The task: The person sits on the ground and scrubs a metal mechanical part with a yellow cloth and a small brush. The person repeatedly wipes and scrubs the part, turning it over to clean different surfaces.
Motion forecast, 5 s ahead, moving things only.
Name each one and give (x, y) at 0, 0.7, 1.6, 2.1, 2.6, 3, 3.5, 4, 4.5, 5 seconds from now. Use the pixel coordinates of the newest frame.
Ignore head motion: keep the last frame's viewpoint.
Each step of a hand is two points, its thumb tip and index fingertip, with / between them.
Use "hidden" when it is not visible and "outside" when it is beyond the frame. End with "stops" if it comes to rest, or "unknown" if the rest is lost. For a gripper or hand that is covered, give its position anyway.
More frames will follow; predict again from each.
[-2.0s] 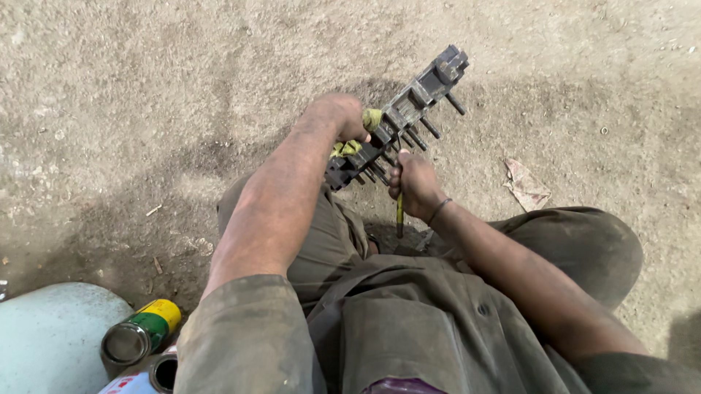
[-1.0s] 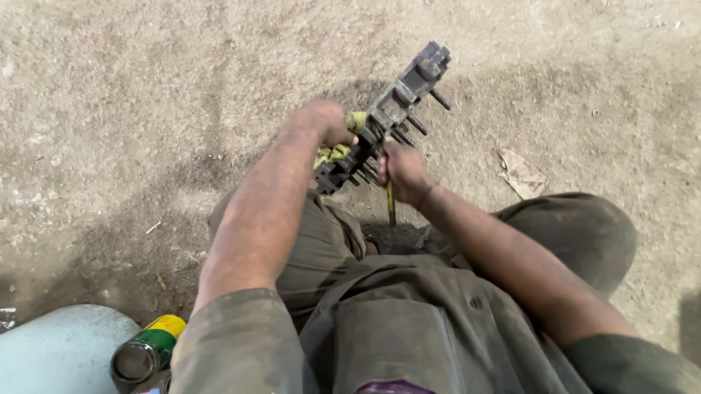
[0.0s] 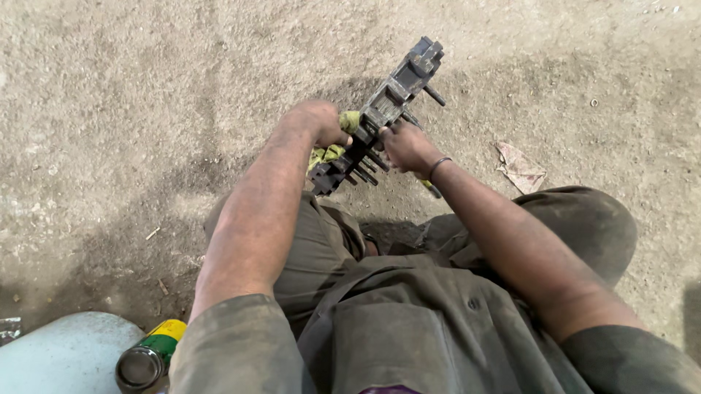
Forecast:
yellow cloth: (333, 144) (334, 140) (363, 113) (355, 107) (351, 129) (380, 112) (287, 137) (309, 178) stops
yellow-handled scraping tool: (413, 166) (409, 165) (424, 176) (422, 180) (426, 179) (426, 180) (423, 175) (414, 181) (398, 202) (406, 196)
left hand: (347, 144)/(327, 142) (359, 126)/(333, 117) (365, 132)/(336, 111) (355, 122)/(331, 112) (382, 149)/(376, 145) (386, 107)/(383, 109) (325, 159)/(315, 135) (331, 179)/(311, 169) (331, 177)/(308, 149) (331, 177)/(309, 154)
right hand: (385, 133)/(386, 152) (387, 139)/(387, 157) (409, 135)/(405, 148) (408, 142)/(409, 149) (414, 141)/(413, 151) (413, 138)/(420, 136) (410, 140)/(410, 150) (399, 162)/(392, 168) (375, 189)/(380, 197) (391, 172)/(385, 151)

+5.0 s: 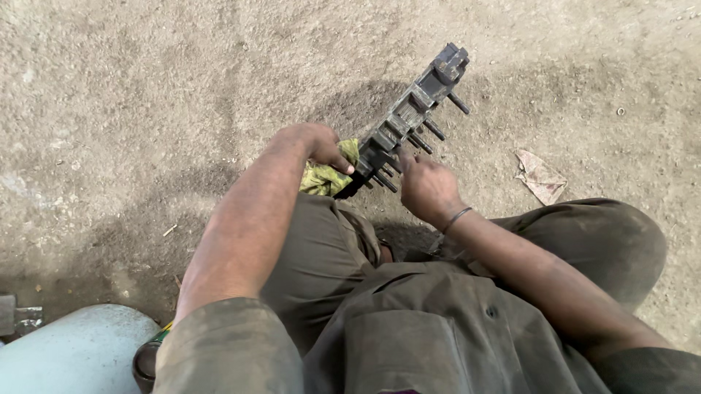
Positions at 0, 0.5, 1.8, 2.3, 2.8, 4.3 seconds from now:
yellow-handled scraping tool: (426, 195) (411, 198) (418, 201) (413, 205) (411, 201) (405, 189)
right hand: (411, 170)/(406, 149) (389, 175)/(388, 164) (399, 177)/(393, 174) (395, 185)/(388, 172) (398, 181)/(392, 174) (389, 169)/(380, 163)

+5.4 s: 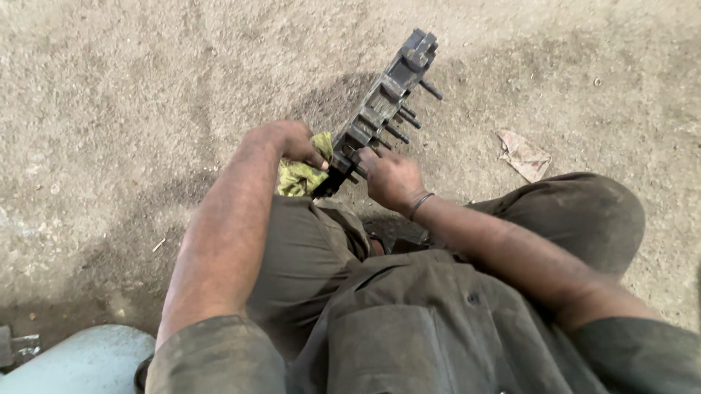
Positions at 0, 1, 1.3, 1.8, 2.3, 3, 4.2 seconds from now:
gray metal engine casing with studs: (371, 115) (370, 115) (360, 112) (357, 112) (360, 110) (360, 108) (374, 120)
yellow cloth: (303, 173) (309, 168) (307, 164) (311, 161) (313, 161) (311, 163) (347, 110)
yellow-handled scraping tool: (391, 185) (419, 131) (396, 111) (386, 99) (389, 100) (400, 112) (393, 176)
left hand: (324, 170)/(304, 149) (325, 162)/(307, 151) (323, 155)/(311, 150) (316, 154)/(311, 158) (319, 152)/(314, 150) (316, 151)/(314, 150) (353, 116)/(345, 109)
right hand: (376, 171)/(365, 158) (378, 130)/(367, 128) (354, 134)/(364, 130) (349, 133)/(373, 134) (352, 133)/(366, 133) (357, 128)/(383, 139) (368, 140)/(361, 140)

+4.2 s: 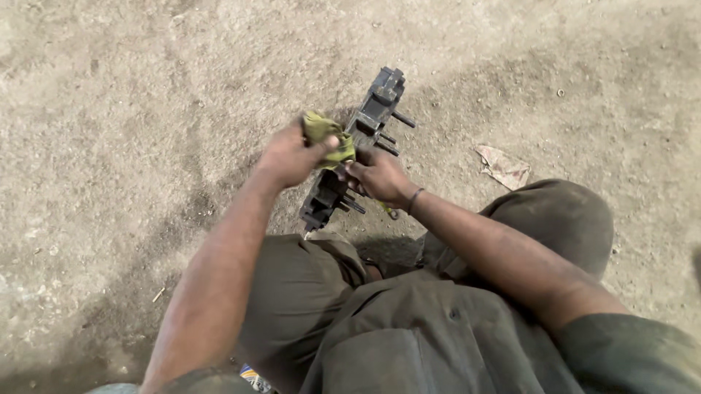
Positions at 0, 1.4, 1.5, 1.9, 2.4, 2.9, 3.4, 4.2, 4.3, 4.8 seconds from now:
yellow cloth: (328, 140) (286, 206) (286, 208) (285, 208) (285, 209) (284, 211) (284, 210) (285, 203) (285, 202) (282, 192)
left hand: (333, 145)/(327, 140) (312, 204)/(290, 191) (312, 202)/(289, 189) (307, 210)/(285, 194) (307, 209)/(289, 195) (303, 212)/(285, 195) (302, 211)/(284, 192) (285, 209)/(278, 192) (288, 210)/(280, 196) (280, 176)/(282, 180)
right hand: (351, 166)/(345, 166) (352, 181)/(336, 175) (353, 182)/(332, 167) (359, 183)/(334, 167) (351, 183)/(340, 167) (356, 186)/(336, 167) (351, 182)/(335, 173) (345, 198)/(335, 187) (344, 185)/(330, 177) (354, 180)/(328, 181)

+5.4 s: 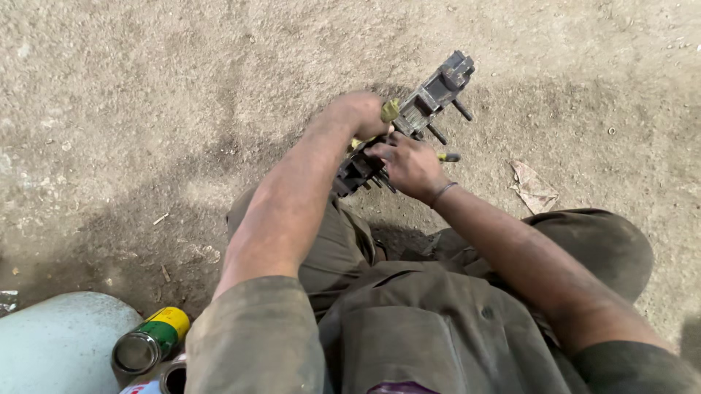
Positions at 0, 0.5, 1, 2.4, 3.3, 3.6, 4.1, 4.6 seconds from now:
gray metal engine casing with studs: (402, 125) (401, 125) (398, 122) (401, 123) (398, 122) (399, 122) (402, 131) (418, 141)
yellow cloth: (378, 118) (378, 118) (376, 114) (375, 115) (372, 114) (375, 114) (399, 106) (412, 118)
yellow-handled scraping tool: (425, 158) (434, 152) (420, 141) (429, 152) (425, 143) (444, 153) (475, 149) (461, 170)
left hand: (384, 127)/(374, 134) (384, 128)/(377, 129) (384, 125)/(376, 135) (382, 125)/(372, 128) (383, 119)/(371, 131) (384, 127)/(372, 131) (409, 112)/(388, 126) (427, 123)/(418, 135)
right hand: (397, 154)/(374, 154) (392, 153)/(374, 158) (394, 145)/(378, 149) (391, 155)/(373, 160) (389, 148)/(377, 151) (411, 160)/(394, 160) (461, 146)/(456, 142) (446, 149)/(440, 150)

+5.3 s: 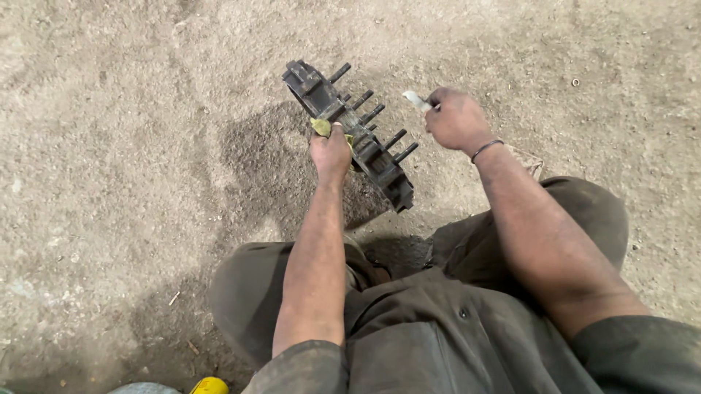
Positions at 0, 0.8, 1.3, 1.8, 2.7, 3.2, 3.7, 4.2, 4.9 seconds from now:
yellow-handled scraping tool: (445, 116) (446, 146) (438, 147) (446, 144) (444, 148) (442, 154) (443, 156) (431, 185) (415, 197)
right hand: (426, 108)/(426, 100) (408, 152)/(414, 156) (403, 153)/(414, 158) (412, 153)/(426, 155) (410, 149)/(417, 151) (406, 155)/(416, 159) (410, 157)/(421, 162) (407, 174)/(412, 170) (395, 184)/(403, 193)

